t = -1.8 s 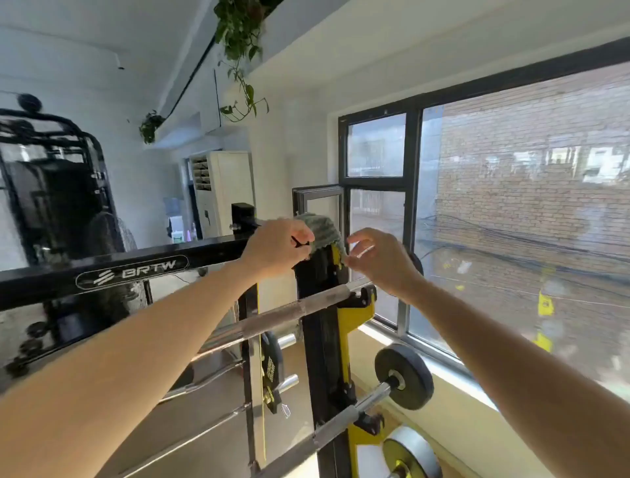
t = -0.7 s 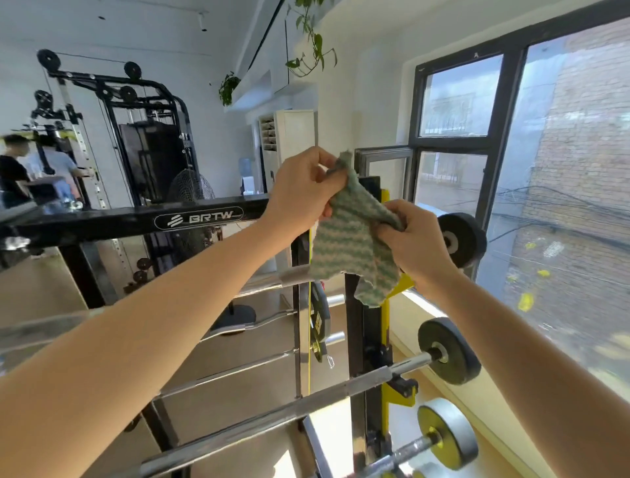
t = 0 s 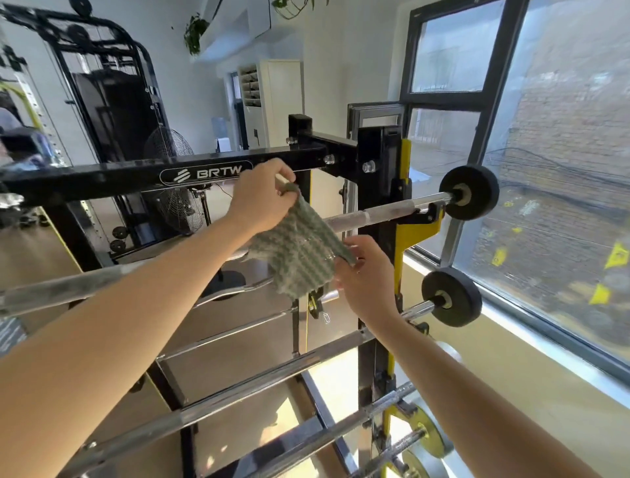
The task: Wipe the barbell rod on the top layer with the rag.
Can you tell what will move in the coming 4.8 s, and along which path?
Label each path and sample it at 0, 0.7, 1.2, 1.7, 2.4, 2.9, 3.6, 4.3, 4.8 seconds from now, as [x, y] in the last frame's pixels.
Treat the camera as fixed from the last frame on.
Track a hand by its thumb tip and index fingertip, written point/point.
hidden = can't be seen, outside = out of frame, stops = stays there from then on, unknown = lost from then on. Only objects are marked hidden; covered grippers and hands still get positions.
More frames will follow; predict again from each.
green striped rag: [300, 246] [297, 259] [296, 259] [300, 245] [243, 266] [213, 276] [235, 266] [242, 248] [257, 244]
left hand: [299, 194]/[293, 180] [319, 228]/[315, 231] [295, 244]/[284, 237] [310, 268]/[305, 269] [229, 276]/[231, 274] [188, 300]/[197, 304] [218, 270]/[207, 227] [217, 254]/[216, 246] [248, 251]/[232, 239]
right hand: [336, 255]/[341, 243] [313, 251]/[316, 220] [315, 242]/[318, 217] [308, 256]/[314, 222] [219, 269]/[224, 238] [197, 274]/[215, 245] [224, 258]/[233, 242] [248, 242]/[246, 241] [261, 249]/[264, 241]

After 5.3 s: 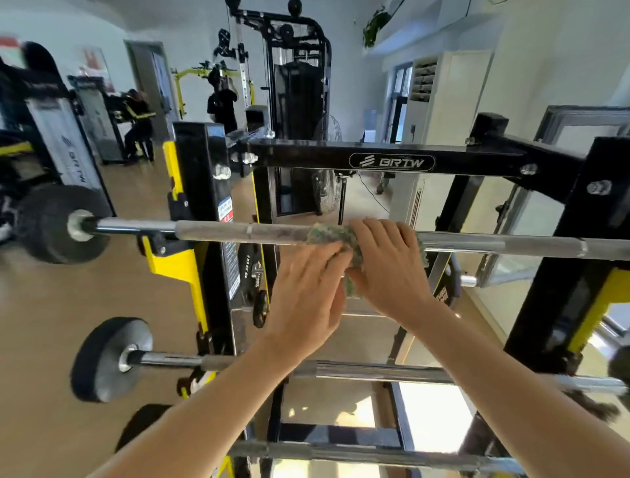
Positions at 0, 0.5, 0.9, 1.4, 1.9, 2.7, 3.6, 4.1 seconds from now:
green striped rag: [345, 244] [304, 258] [292, 254] [366, 255] [511, 252] [514, 237] [532, 243] [545, 240]
left hand: [343, 281]/[343, 251] [299, 278]/[306, 280] [274, 259]/[281, 252] [345, 265]/[352, 268] [486, 261]/[494, 261] [491, 243]/[529, 236] [510, 241]/[537, 240] [526, 238]/[554, 237]
right hand: [348, 265]/[353, 226] [306, 270]/[311, 222] [273, 249]/[297, 227] [391, 243]/[391, 224] [524, 251]/[534, 234] [525, 264]/[541, 234] [551, 259]/[565, 235] [560, 257]/[573, 233]

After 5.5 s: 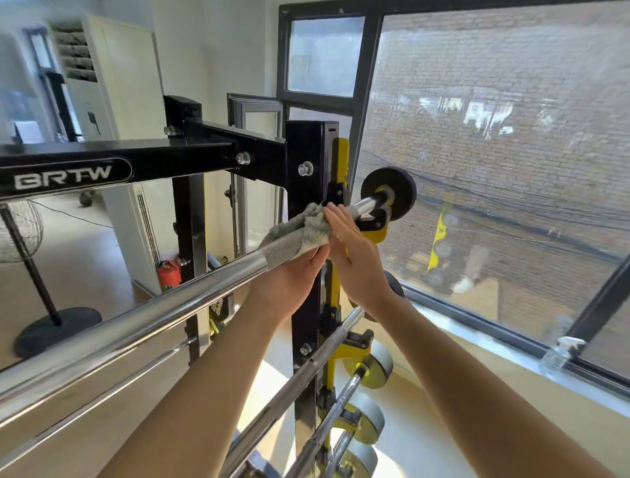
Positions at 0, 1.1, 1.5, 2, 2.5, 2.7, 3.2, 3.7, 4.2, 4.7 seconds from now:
green striped rag: [306, 229] [286, 295] [294, 226] [291, 238] [292, 254] [302, 242] [299, 257] [305, 241] [302, 247] [353, 206]
left hand: [291, 223]/[310, 220] [283, 306]/[292, 288] [264, 270]/[245, 256] [252, 267]/[238, 255] [253, 264]/[241, 255] [253, 267]/[242, 257] [256, 273]/[241, 254] [255, 275]/[236, 258] [260, 270]/[244, 255] [316, 250]/[301, 230]
right hand: [331, 237]/[328, 209] [295, 286]/[291, 264] [298, 220]/[296, 214] [292, 218]/[292, 215] [296, 252]/[299, 244] [301, 219]/[301, 218] [292, 253]/[300, 240] [310, 233]/[306, 237] [321, 226]/[305, 233] [350, 215]/[343, 226]

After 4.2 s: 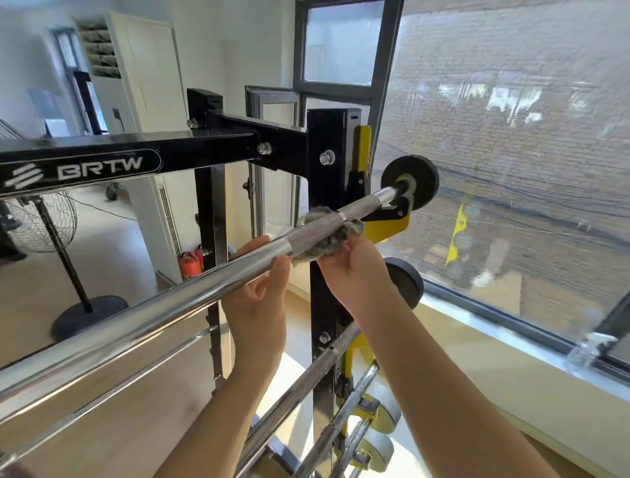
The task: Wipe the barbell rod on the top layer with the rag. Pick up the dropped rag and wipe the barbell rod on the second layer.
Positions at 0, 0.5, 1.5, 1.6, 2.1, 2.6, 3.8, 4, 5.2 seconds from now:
green striped rag: [325, 235] [375, 194] [340, 225] [334, 216] [308, 228] [291, 249] outside outside outside
left hand: [286, 256]/[270, 241] [339, 238]/[324, 218] [332, 237]/[331, 221] [328, 238]/[326, 222] [296, 245]/[276, 238] [294, 267]/[290, 254] outside outside outside
right hand: [344, 214]/[328, 221] [373, 203]/[366, 215] [344, 235]/[344, 209] [344, 216]/[338, 195] [309, 253]/[299, 220] [294, 267]/[284, 229] [48, 414]/[61, 398] [17, 349]/outside outside

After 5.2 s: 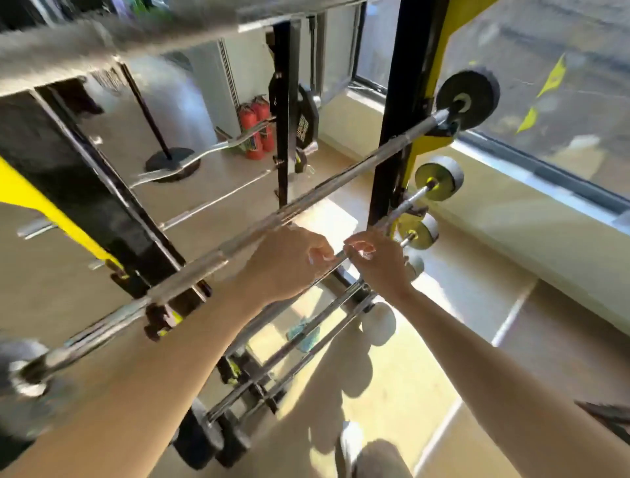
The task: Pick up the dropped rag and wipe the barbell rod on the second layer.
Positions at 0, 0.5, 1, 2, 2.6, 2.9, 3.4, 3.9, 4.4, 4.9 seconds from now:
green striped rag: [304, 335] [304, 335] [304, 335] [332, 347] [386, 329] [392, 307] [322, 214] [268, 19] [217, 47] [215, 66]
left hand: [332, 256]/[333, 255] [352, 341]/[356, 341] [332, 363]/[330, 359] [335, 356]/[337, 356] [382, 333]/[385, 327] [394, 281]/[393, 274] [325, 164]/[334, 160] outside outside/[148, 3] [181, 11]/[163, 17]
right hand: [346, 246]/[347, 242] [373, 326]/[370, 323] [350, 359]/[349, 358] [351, 358]/[348, 349] [390, 336]/[388, 330] [388, 290]/[383, 275] [350, 181]/[338, 175] outside [209, 47]/[198, 17] [196, 57]/[183, 11]

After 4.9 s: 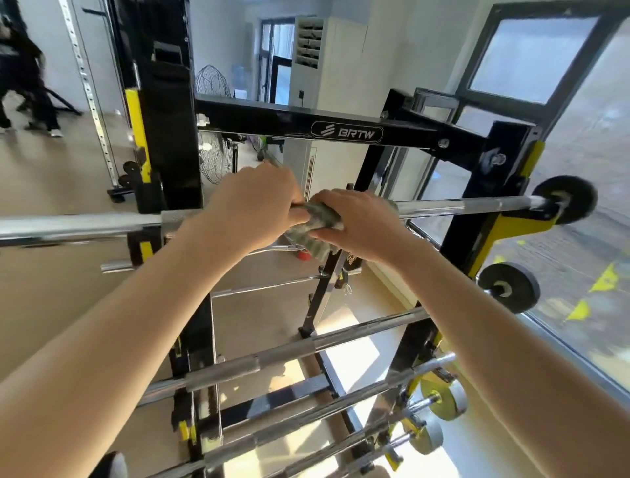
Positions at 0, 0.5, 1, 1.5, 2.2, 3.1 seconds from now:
green striped rag: [313, 225] [273, 222] [243, 232] [275, 228] [334, 216] [296, 224]
left hand: [312, 212]/[299, 206] [236, 206]/[248, 205] [204, 209]/[211, 200] [224, 237]/[216, 210] [306, 228]/[291, 227] [266, 234]/[254, 223]
right hand: [308, 230]/[311, 202] [271, 230]/[264, 199] [208, 237]/[218, 203] [245, 237]/[257, 206] [325, 226]/[328, 207] [288, 236]/[292, 205]

